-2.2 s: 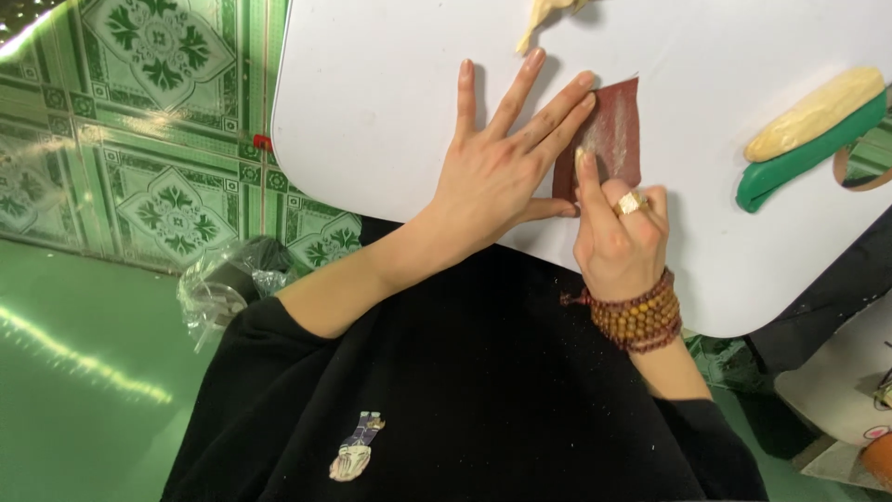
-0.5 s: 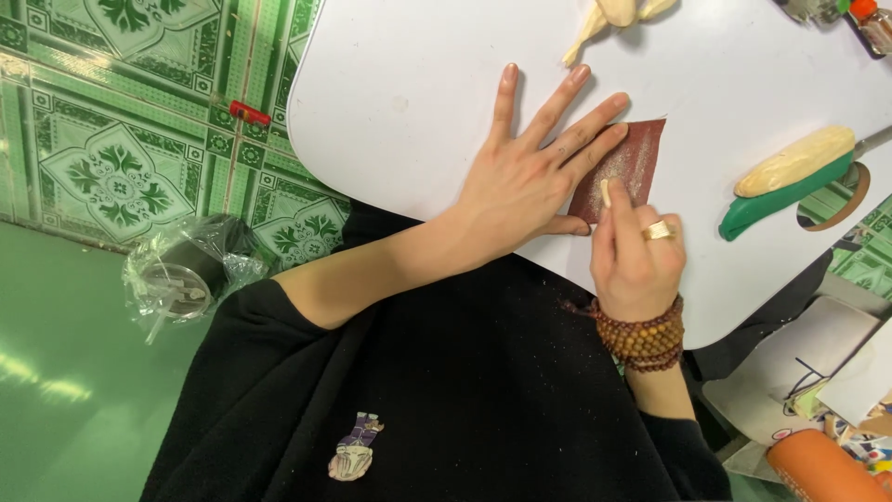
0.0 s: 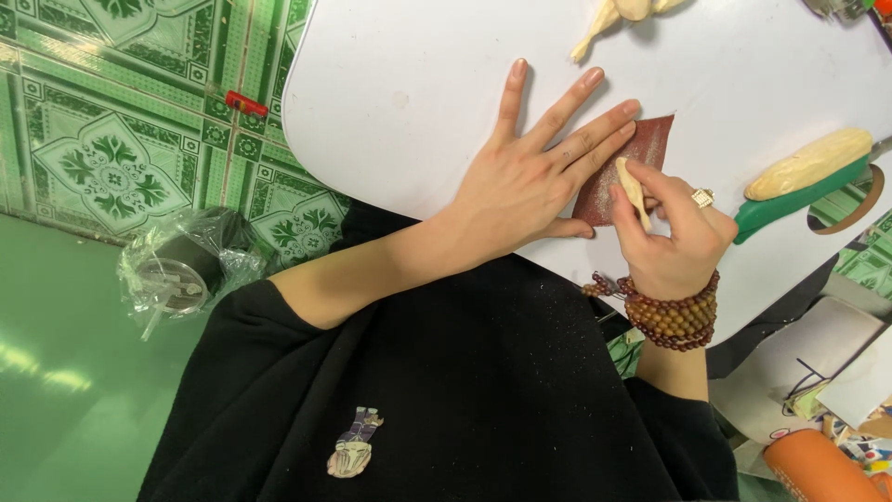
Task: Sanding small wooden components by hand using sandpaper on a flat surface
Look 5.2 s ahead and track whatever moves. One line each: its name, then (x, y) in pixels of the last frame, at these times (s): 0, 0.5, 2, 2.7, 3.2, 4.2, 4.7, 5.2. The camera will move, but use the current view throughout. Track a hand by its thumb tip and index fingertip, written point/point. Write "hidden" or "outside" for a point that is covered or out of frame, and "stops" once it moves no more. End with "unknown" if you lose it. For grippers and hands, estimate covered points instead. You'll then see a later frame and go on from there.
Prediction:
small slender carved wooden piece: (633, 192) (621, 178) (623, 188) (618, 176) (602, 207) (624, 175) (626, 185) (604, 215)
left hand: (592, 236)/(636, 120) (597, 236)/(637, 114) (604, 223)/(634, 116) (593, 239)/(640, 123) (607, 241)/(636, 119) (594, 238)/(639, 122) (594, 234)/(636, 120) (608, 218)/(631, 115)
right hand: (621, 178)/(633, 168) (623, 180)/(627, 154) (620, 194)/(626, 182) (622, 188)/(624, 174) (600, 221)/(607, 204) (630, 185)/(632, 156) (625, 173)/(634, 149) (599, 200)/(605, 181)

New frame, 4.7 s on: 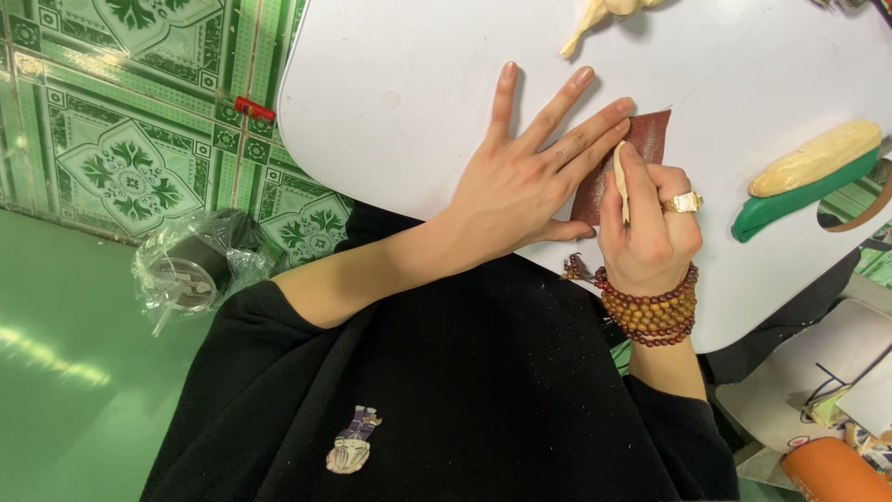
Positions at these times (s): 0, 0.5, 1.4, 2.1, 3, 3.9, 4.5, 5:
reddish-brown sandpaper sheet: (626, 159) (620, 161) (622, 174) (212, 46) (6, 98) outside (24, 88) (37, 86)
small slender carved wooden piece: (620, 181) (600, 212) (686, 250) (690, 218) (616, 168) (600, 184) (607, 190) (616, 186)
left hand: (593, 232)/(630, 116) (606, 216)/(625, 112) (590, 235)/(639, 128) (289, 143)/(154, 32) (63, 127)/outside outside outside outside/(3, 92)
right hand: (619, 169)/(628, 145) (594, 197)/(600, 178) (649, 236)/(660, 222) (686, 231)/(666, 201) (607, 171)/(597, 149) (583, 187)/(578, 168) (586, 201)/(584, 169) (607, 207)/(603, 158)

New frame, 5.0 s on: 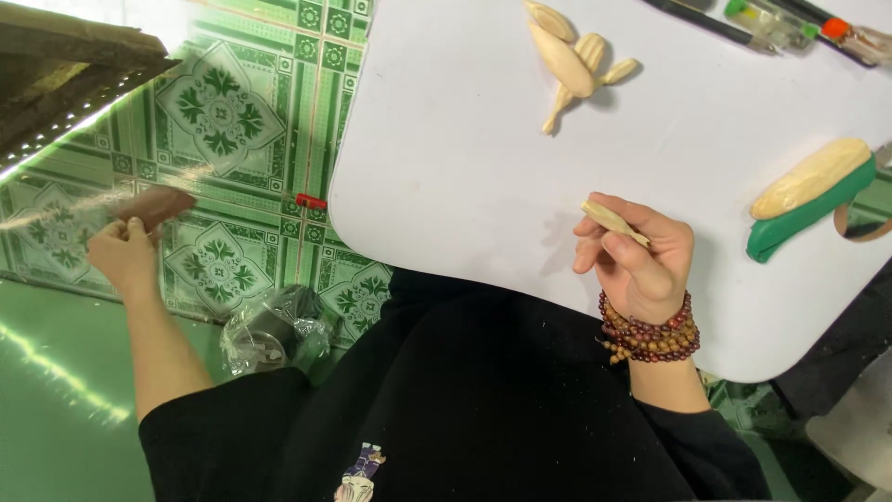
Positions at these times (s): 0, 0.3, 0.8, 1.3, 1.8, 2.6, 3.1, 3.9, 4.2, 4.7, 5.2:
reddish-brown sandpaper sheet: (156, 206) (135, 203) (133, 206) (135, 174) (525, 176) (610, 198) (607, 194) (604, 188) (604, 189) (606, 197) (609, 199)
small slender carved wooden piece: (615, 223) (612, 207) (601, 213) (610, 217) (642, 217) (607, 198) hidden hidden hidden hidden (629, 240)
left hand: (126, 200)/(134, 215) (126, 197)/(134, 211) (136, 188)/(144, 201) (104, 176)/(117, 186) (479, 188)/(490, 157) (578, 212)/(592, 167) (576, 209)/(591, 167) (575, 206)/(590, 165) (577, 202)/(590, 161) (577, 209)/(589, 167) (581, 210)/(592, 170)
right hand: (610, 243)/(599, 201) (625, 228)/(601, 194) (611, 231)/(594, 191) (624, 234)/(605, 195) (647, 240)/(638, 204) (610, 217)/(611, 194) (601, 209)/(605, 184) (599, 208)/(598, 183) (602, 209)/(602, 182) (602, 233)/(606, 209) (639, 248)/(633, 214)

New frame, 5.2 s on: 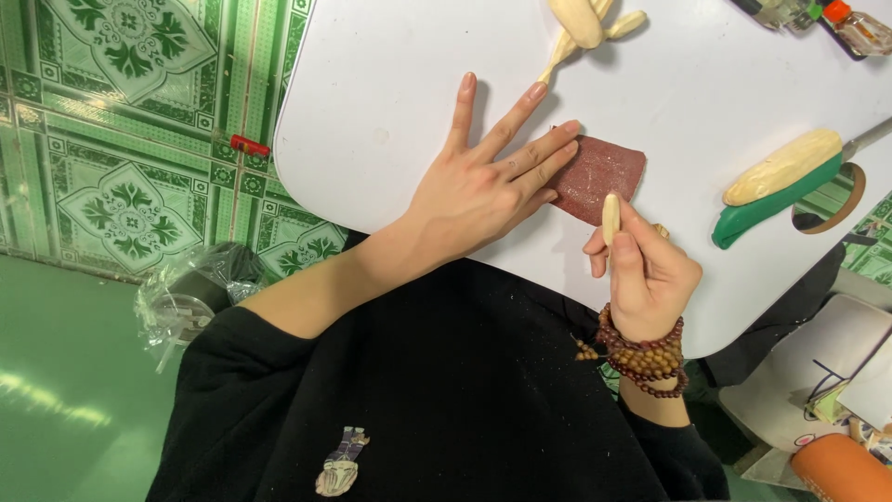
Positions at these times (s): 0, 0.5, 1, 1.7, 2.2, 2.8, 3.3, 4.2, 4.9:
small slender carved wooden piece: (610, 223) (604, 236) (625, 247) (633, 261) (635, 264) (609, 192) (594, 183) (586, 157) (587, 156)
left hand: (563, 186)/(582, 143) (577, 226)/(612, 176) (602, 240)/(612, 225) (612, 261)/(625, 243) (611, 249)/(633, 248) (576, 184)/(589, 156) (567, 177)/(580, 131) stops
right hand: (621, 233)/(617, 195) (621, 242)/(604, 204) (634, 273)/(619, 222) (629, 264)/(634, 250) (715, 302)/(588, 257) (616, 198)/(619, 192) (601, 190)/(609, 179) (581, 166)/(607, 197) (579, 164)/(603, 192)

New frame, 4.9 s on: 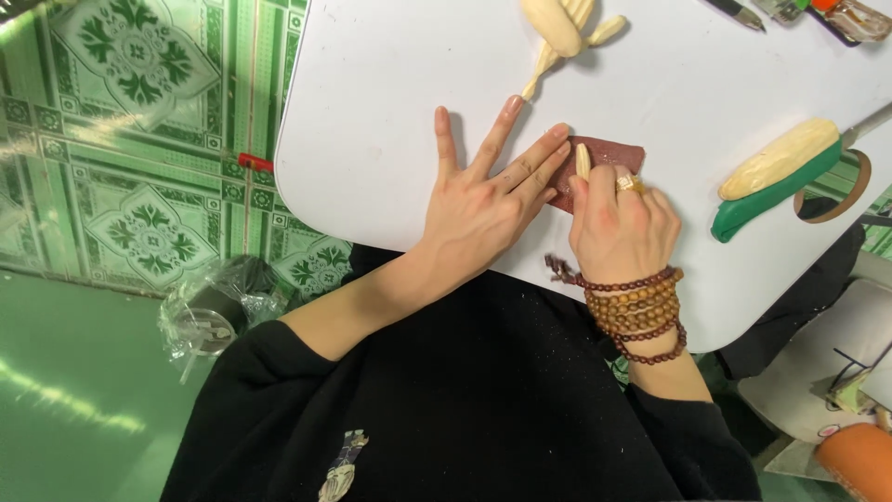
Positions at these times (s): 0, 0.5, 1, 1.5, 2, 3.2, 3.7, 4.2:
small slender carved wooden piece: (583, 163) (585, 166) (576, 192) (575, 185) (576, 166) (664, 258) (646, 275) (633, 262)
left hand: (558, 186)/(572, 137) (562, 188)/(575, 136) (558, 187)/(573, 139) (558, 184)/(576, 137) (559, 186)/(573, 137) (559, 188)/(582, 150) (667, 292)/(699, 255) (630, 259)/(663, 243)
right hand: (575, 172)/(600, 197) (578, 178)/(596, 211) (567, 204)/(589, 232) (566, 195)/(589, 227) (566, 175)/(589, 210) (681, 267)/(649, 293) (652, 269)/(616, 287) (646, 263)/(613, 272)

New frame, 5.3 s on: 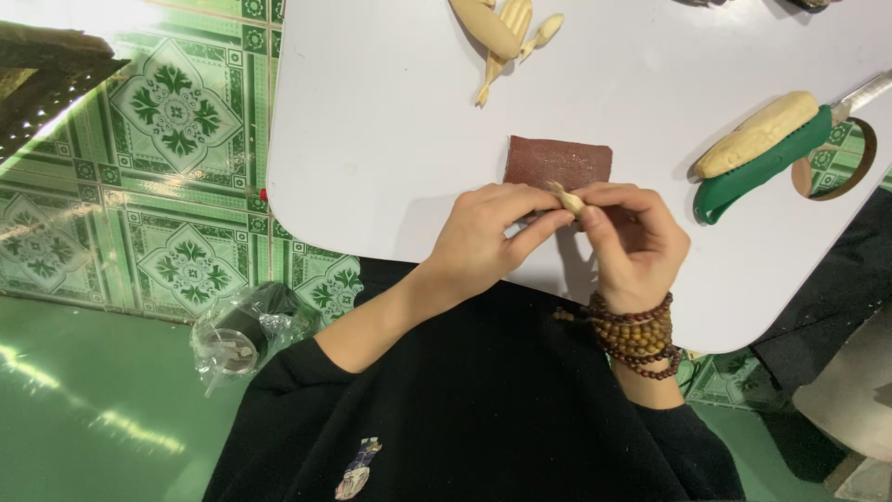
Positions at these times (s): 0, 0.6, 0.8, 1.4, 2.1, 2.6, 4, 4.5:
reddish-brown sandpaper sheet: (559, 167) (559, 167) (559, 167) (558, 175) (565, 176) (567, 197) (557, 179) (556, 182)
small slender carved wooden piece: (569, 201) (561, 212) (560, 211) (569, 179) (574, 180) (604, 194) (555, 187) (581, 193)
left hand: (567, 215)/(567, 209) (555, 219)/(551, 205) (545, 202)/(545, 200) (526, 174)/(537, 144) (536, 188)/(539, 135) (554, 197)/(559, 151) (529, 199)/(530, 153) (527, 195)/(530, 149)
right hand: (587, 207)/(592, 200) (584, 236)/(583, 213) (585, 249)/(584, 211) (590, 200)/(589, 180) (578, 204)/(580, 161) (604, 213)/(617, 184) (561, 212)/(583, 177) (594, 210)/(608, 198)

